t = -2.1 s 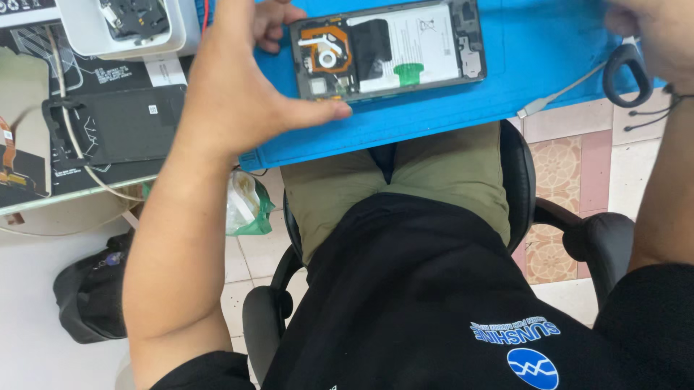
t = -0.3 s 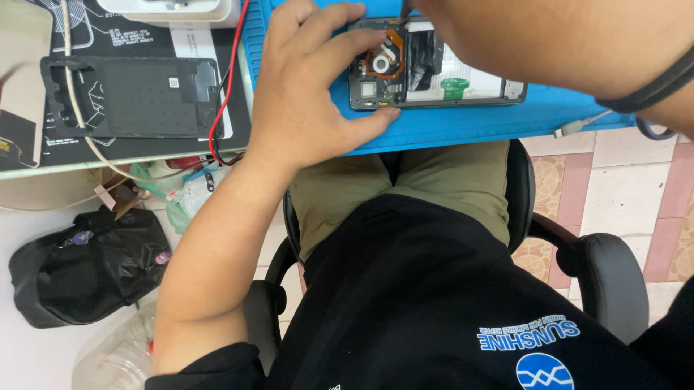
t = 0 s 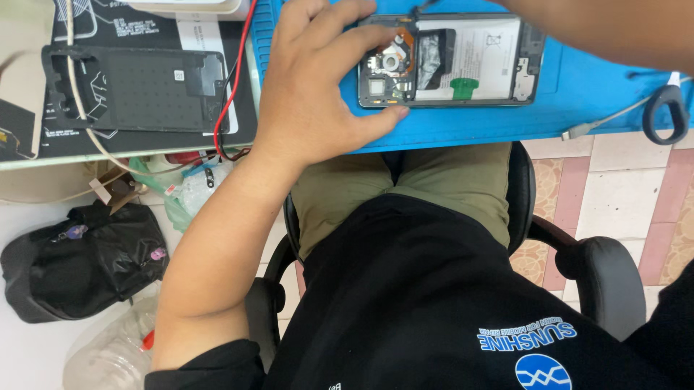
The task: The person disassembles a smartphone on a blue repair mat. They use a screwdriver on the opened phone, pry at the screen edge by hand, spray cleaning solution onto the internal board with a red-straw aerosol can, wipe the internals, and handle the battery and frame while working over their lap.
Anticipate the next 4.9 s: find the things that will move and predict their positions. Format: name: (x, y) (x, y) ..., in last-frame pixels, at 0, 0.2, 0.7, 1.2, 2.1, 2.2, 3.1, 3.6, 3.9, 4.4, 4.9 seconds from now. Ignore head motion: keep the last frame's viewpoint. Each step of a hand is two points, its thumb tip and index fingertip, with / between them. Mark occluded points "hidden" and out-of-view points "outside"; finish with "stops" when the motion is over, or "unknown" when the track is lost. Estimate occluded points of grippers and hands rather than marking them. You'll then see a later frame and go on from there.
opened smartphone: (450, 62) (448, 62) (445, 61) (434, 60) (397, 60) (426, 60) (461, 60) stops
metal precision screwdriver: (425, 5) (485, 36) (491, 45) (446, 74) (431, 74) (429, 74) (571, 40) (529, 63) (514, 62) (501, 52) (498, 44)
left hand: (392, 107)/(388, 36) (390, 109)/(391, 39) (392, 108)/(390, 37) (397, 109)/(389, 39) (396, 105)/(389, 41) (396, 107)/(392, 42) (390, 93)/(428, 56) (396, 85)/(418, 30) (416, 71)/(423, 29) (407, 57)/outside (407, 29)/outside
right hand: (496, 25)/(498, 11) (509, 39)/(514, 20) (485, 48)/(500, 35) (451, 78)/(467, 56) (462, 89)/(442, 83) (474, 83)/(463, 73) (571, 55)/(584, 38) (540, 65)/(548, 58) (527, 58)/(534, 51) (524, 43)/(528, 48) (516, 42)/(526, 28)

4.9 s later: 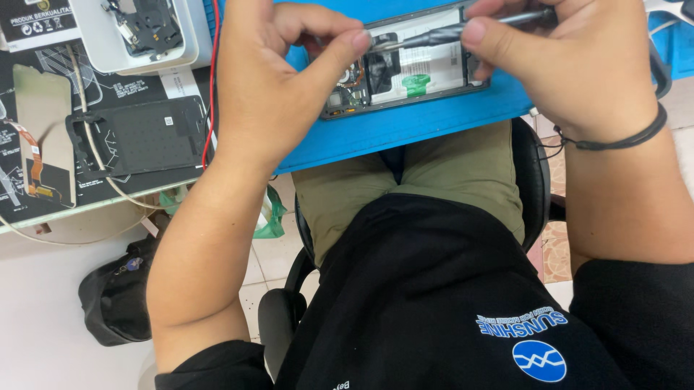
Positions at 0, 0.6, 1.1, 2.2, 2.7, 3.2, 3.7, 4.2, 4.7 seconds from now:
opened smartphone: (403, 62) (398, 64) (348, 86) (408, 60) stops
metal precision screwdriver: (461, 31) (419, 33) hidden (359, 62) (432, 18) (408, 40) (377, 69) hidden hidden
left hand: (363, 38)/outside (363, 112)/(313, 2) (367, 119)/(315, 9) (335, 87)/(297, 9) (192, 62)/(278, 37) (206, 60)/(277, 37) (169, 69)/(272, 35) (163, 61)/(264, 36) (235, 50)/(264, 30)
right hand: (478, 26)/(487, 11) (438, 36)/(444, 16) (406, 61)/(404, 51) (363, 43)/(351, 25) (450, 0)/outside unknown

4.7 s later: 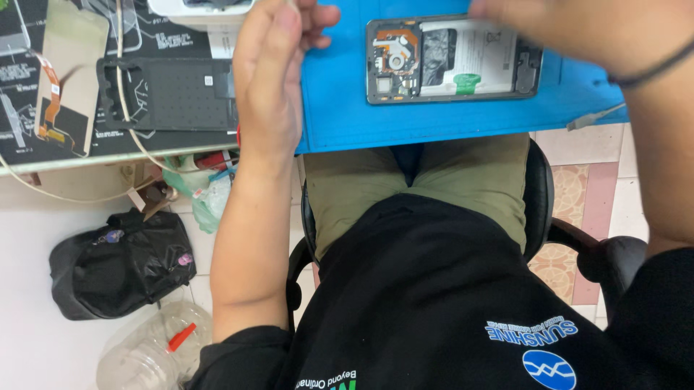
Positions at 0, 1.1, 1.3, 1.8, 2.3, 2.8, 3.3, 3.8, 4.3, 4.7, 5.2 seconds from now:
opened smartphone: (453, 60) (356, 13) (352, 28) (364, 42) (371, 43) (378, 49) (440, 37) (431, 27) (424, 22) (363, 44) (369, 56)
left hand: (285, 23)/(313, 10) outside (354, 0)/outside (384, 27)/outside (403, 47)/outside (417, 65)/outside (372, 7)/outside (360, 26)/(413, 12) (393, 44)/outside (392, 36)/outside (400, 55)/outside

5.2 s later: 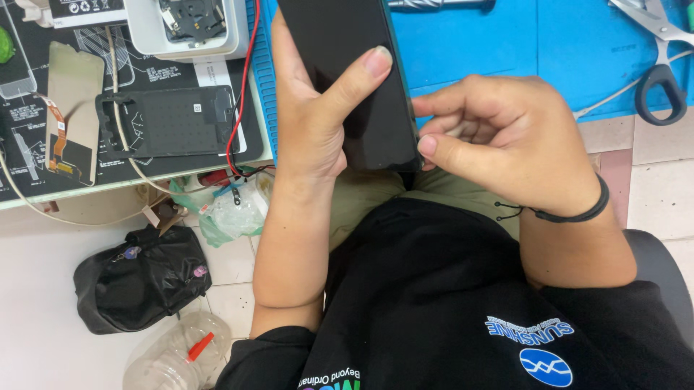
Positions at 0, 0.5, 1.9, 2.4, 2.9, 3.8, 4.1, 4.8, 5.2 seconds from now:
opened smartphone: (352, 67) (358, 71) hidden hidden (408, 44) (407, 60) (412, 67) (409, 17) (353, 24)
left hand: (380, 65)/outside (399, 80)/(328, 4) unknown
right hand: (429, 146)/(421, 111) (434, 151)/(434, 120) unknown

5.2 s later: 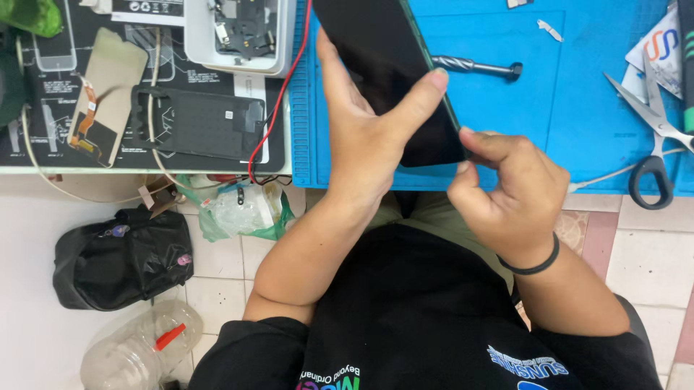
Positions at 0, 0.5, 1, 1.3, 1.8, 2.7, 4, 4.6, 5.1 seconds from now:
opened smartphone: (385, 65) (393, 70) (403, 67) (406, 60) (420, 58) (422, 75) (461, 93) (480, 87) (480, 89)
green-edged phone midframe: hidden hidden hidden hidden hidden hidden (415, 100) (226, 28) (241, 44)
left hand: (437, 80)/(350, 10) (441, 108)/outside (444, 105)/outside (429, 111)/outside (429, 121)/outside (380, 128)/(436, 2) (408, 90)/(398, 25) outside outside
right hand: (462, 157)/(470, 135) (445, 173)/(447, 147) (449, 139)/(444, 111) (481, 61)/(485, 29) (480, 50)/(486, 32) (494, 105)/(489, 77) (477, 137)/(437, 80) (518, 115)/(448, 79) (500, 122)/(458, 94)

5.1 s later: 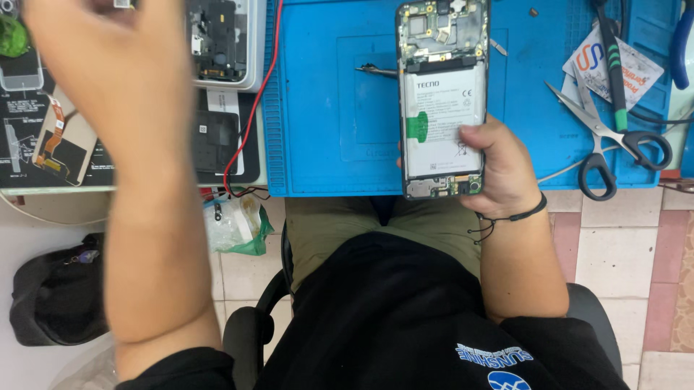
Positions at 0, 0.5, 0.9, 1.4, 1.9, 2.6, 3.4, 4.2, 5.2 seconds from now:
opened smartphone: (442, 100) (407, 122) (418, 129) (428, 143) (429, 147) (424, 166) (398, 173) (407, 167) (418, 176)
small black connector bracket: hidden hidden hidden hidden hidden (449, 151) (505, 138) (508, 149) hidden
left hand: (193, 9)/outside (401, 135)/(416, 95) (415, 177)/(414, 113) (428, 197)/(419, 120) (427, 200)/(423, 119) (438, 182)/(437, 149) (414, 173)/(406, 142) (401, 177)/(407, 122) (389, 158)/(431, 130)
right hand: (463, 129)/(424, 105) (423, 155)/(433, 120) (438, 126)/(482, 90) (444, 136)/(482, 121) (451, 139)/(487, 118) (465, 146)/(502, 120) (525, 140)/(557, 113) (525, 144)/(535, 135) (417, 186)/(429, 162)

